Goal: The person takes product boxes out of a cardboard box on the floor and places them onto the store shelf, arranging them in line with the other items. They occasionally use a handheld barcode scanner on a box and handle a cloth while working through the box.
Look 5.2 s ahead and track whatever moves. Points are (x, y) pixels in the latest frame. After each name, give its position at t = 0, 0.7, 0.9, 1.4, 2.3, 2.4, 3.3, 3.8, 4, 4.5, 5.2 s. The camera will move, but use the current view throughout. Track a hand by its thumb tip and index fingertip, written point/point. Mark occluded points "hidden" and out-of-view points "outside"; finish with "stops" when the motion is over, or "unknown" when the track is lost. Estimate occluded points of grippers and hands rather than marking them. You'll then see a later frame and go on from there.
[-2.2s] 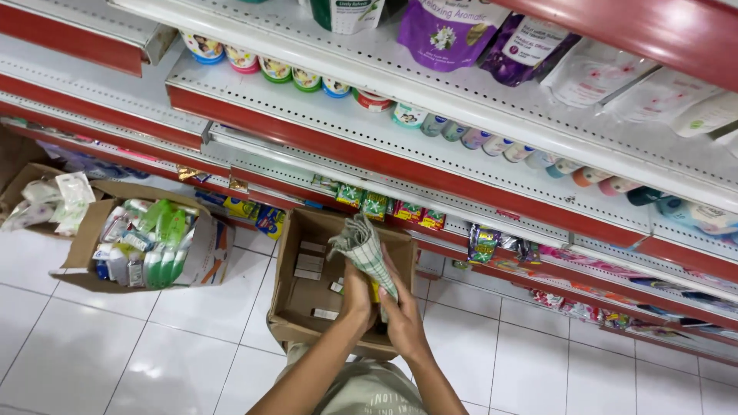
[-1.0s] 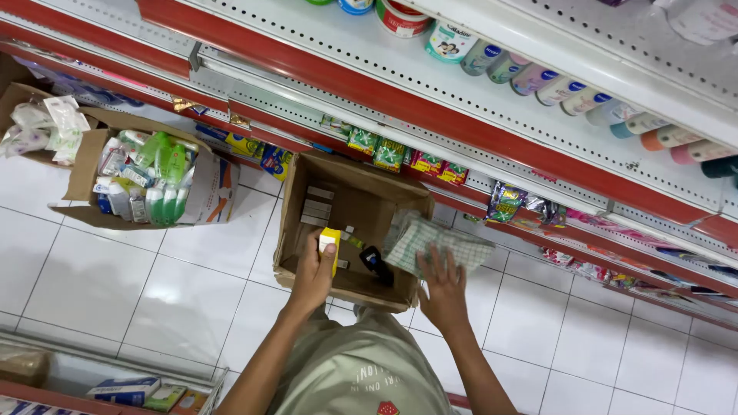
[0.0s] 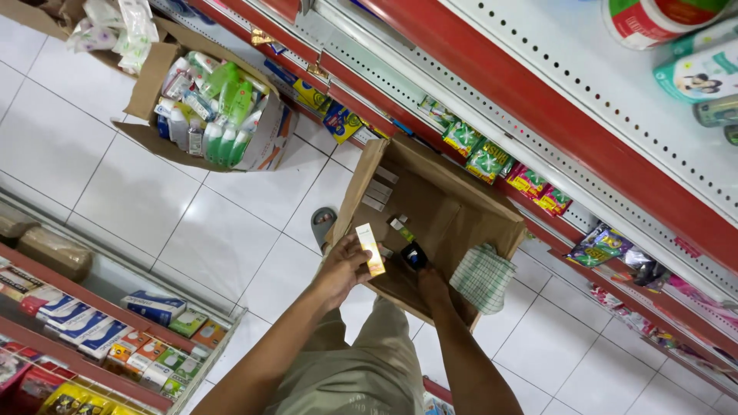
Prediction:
small yellow and white box: (370, 250) (382, 220) (406, 234) (411, 241) (436, 247) (437, 247) (362, 255) (349, 256) (362, 252) (452, 267) hidden
black barcode scanner: (416, 259) (475, 297) (496, 279) (472, 352) (481, 351) (480, 352) (425, 254) (422, 249) (420, 253) hidden hidden
left hand: (370, 253)/(370, 234) (376, 221)/(387, 214) (397, 235)/(404, 208) (402, 219)/(433, 225) (419, 207)/(456, 228) (419, 208)/(455, 229) (342, 229)/(370, 237) (338, 243)/(356, 241) (351, 240)/(369, 238) (459, 274)/(454, 257) unknown
right hand: (422, 275)/(421, 274) (495, 390)/(494, 335) (474, 372)/(481, 313) outside/(462, 372) outside/(468, 361) outside/(468, 363) (423, 285)/(428, 268) (409, 277)/(408, 271) (410, 276)/(410, 269) (458, 284)/(451, 268) unknown

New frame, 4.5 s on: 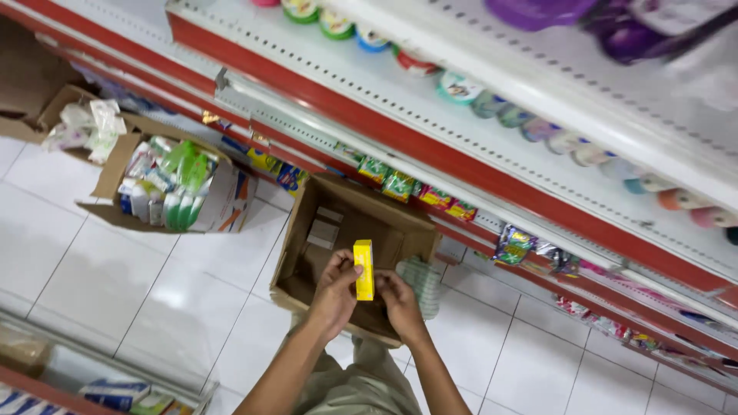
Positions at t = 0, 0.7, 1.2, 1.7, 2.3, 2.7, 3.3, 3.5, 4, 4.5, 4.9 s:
left hand: (357, 267)/(355, 255) outside unknown
right hand: (380, 289)/(372, 276) outside unknown

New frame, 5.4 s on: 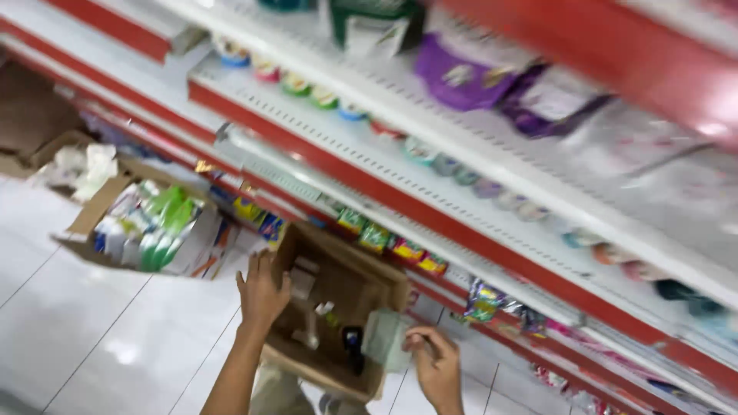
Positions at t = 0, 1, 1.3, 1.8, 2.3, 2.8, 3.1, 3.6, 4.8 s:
green checked cloth: (387, 339) (387, 339) (387, 339) (387, 339) (387, 339) (387, 339) (388, 334) (417, 306) (366, 302)
small yellow and white box: hidden hidden hidden hidden hidden (310, 311) (329, 309) (359, 312) hidden
open brown cardboard box: (334, 309) (328, 291) (331, 290) (331, 297) (330, 300) (335, 305) stops
left hand: (288, 277)/(273, 254) (256, 296)/(256, 267) (256, 295)/(257, 266) (256, 297)/(255, 268) (261, 291)/(253, 267) (299, 300)/(314, 286) (314, 295)/(347, 282) (350, 293)/(368, 290) (341, 260)/(370, 261)
right hand: (416, 339)/(411, 338) (288, 310)/(295, 294) (293, 317)/(295, 302) (283, 305)/(295, 285) (291, 303)/(293, 288) (350, 348)/(344, 328) (388, 336)/(402, 321) (417, 323)/(430, 298) (359, 354)/(358, 303)

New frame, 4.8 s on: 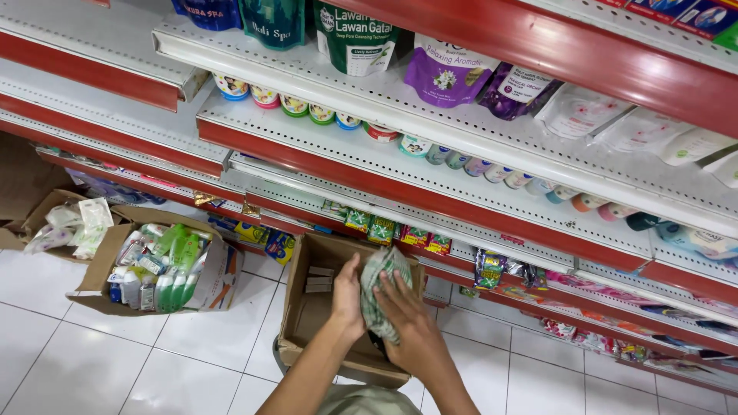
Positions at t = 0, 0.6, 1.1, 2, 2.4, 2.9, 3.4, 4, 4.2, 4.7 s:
green checked cloth: (384, 290) (403, 303) (409, 297) (418, 320) stops
black barcode scanner: (382, 339) (382, 339) (382, 339) (377, 335) (350, 324) (395, 307) (387, 326) stops
small yellow and white box: hidden (361, 264) (328, 293) (291, 320) (287, 306) (333, 280) (361, 254) (363, 257) (363, 258) (326, 262)
left hand: (357, 259)/(381, 255) (360, 269)/(356, 249) (323, 289)/(326, 262) (284, 305)/(299, 294) (282, 293)/(296, 284) (325, 265)/(337, 256) (350, 237)/(365, 229) (350, 238)/(368, 231) (349, 239)/(367, 231) (308, 247)/(327, 237)
right hand: (390, 332)/(381, 289) (406, 316)/(409, 289) (425, 305)/(434, 289) (365, 339)/(366, 335) (355, 316)/(355, 318) (373, 324)/(376, 309) (377, 345)/(379, 347) (376, 347)/(377, 348) (376, 346)/(377, 346) (377, 328)/(382, 303)

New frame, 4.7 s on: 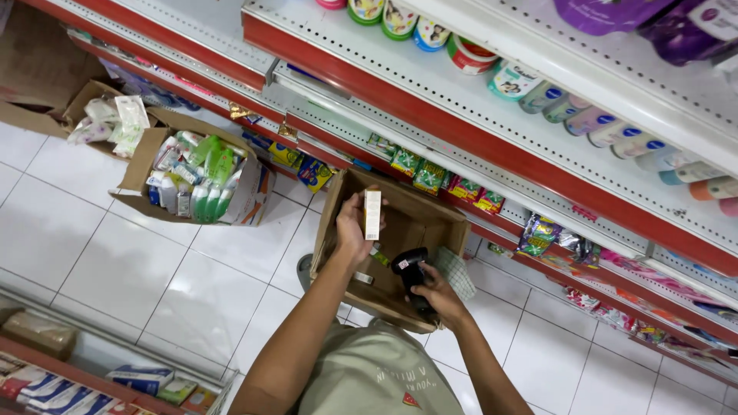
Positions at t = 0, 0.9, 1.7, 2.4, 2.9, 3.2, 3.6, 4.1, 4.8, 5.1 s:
small yellow and white box: (372, 214) (334, 238) (530, 256) outside outside outside outside outside outside outside
left hand: (355, 195)/(377, 187) (318, 222)/(339, 213) (518, 231)/(537, 233) unknown
right hand: (414, 288)/(421, 262) (405, 300)/(406, 291) (519, 281)/(537, 266) outside outside outside outside outside outside outside

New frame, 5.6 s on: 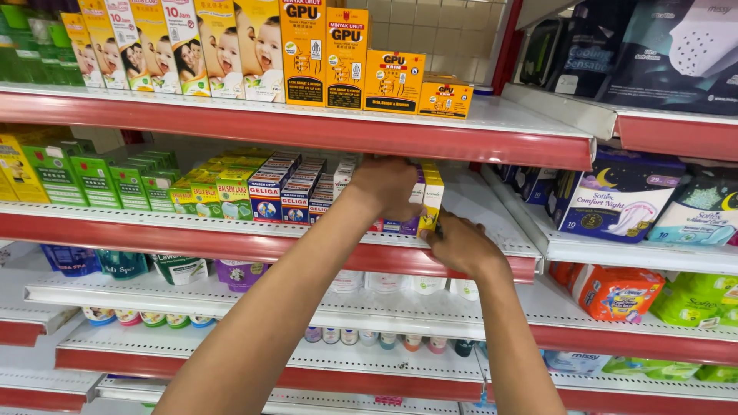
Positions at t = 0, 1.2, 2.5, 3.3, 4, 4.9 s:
left hand: (421, 217)/(402, 187) outside outside outside outside outside
right hand: (423, 235)/(429, 224) outside outside outside outside outside

